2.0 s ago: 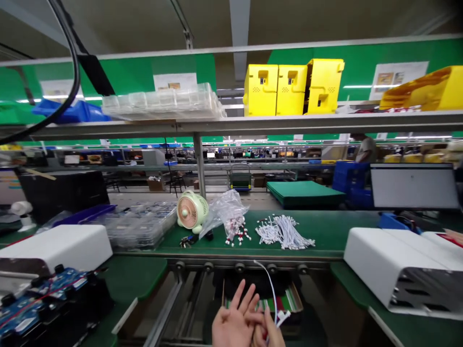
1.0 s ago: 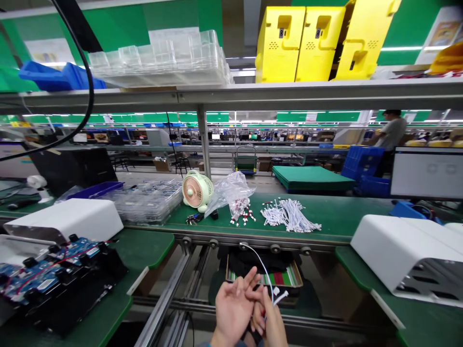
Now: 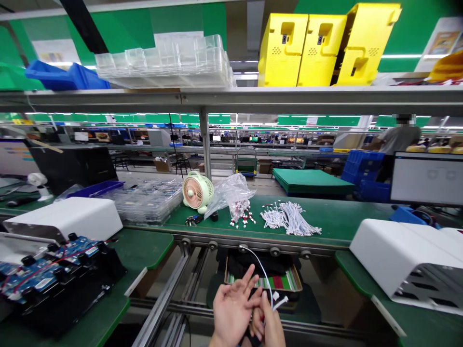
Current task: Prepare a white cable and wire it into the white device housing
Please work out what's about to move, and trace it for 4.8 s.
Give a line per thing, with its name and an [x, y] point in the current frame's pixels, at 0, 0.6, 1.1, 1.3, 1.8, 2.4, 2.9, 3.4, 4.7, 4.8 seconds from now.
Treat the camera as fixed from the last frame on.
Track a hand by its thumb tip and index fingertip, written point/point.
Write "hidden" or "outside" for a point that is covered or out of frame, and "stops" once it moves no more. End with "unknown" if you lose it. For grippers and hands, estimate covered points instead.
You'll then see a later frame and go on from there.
left hand: [234, 284]/[242, 285] [231, 284]/[240, 273] [229, 283]/[236, 271] [229, 282]/[236, 272] [230, 282]/[237, 272] [232, 285]/[238, 273] [233, 284]/[237, 279] [231, 283]/[237, 275] [239, 288]/[241, 281] [241, 286]/[242, 289]
right hand: [264, 293]/[247, 307] [265, 293]/[247, 309] [265, 293]/[247, 308] [263, 294]/[248, 309] [262, 293]/[248, 311] [262, 294]/[248, 311] [261, 294]/[247, 312] [261, 293]/[248, 312] [269, 290]/[249, 285] [269, 289]/[248, 283]

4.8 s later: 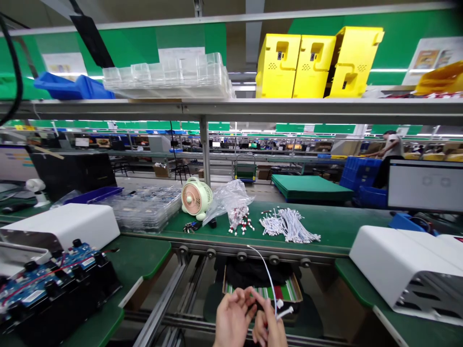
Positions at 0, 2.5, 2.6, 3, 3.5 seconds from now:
white cable with connectors: [273, 289] hidden hidden hidden [266, 295]

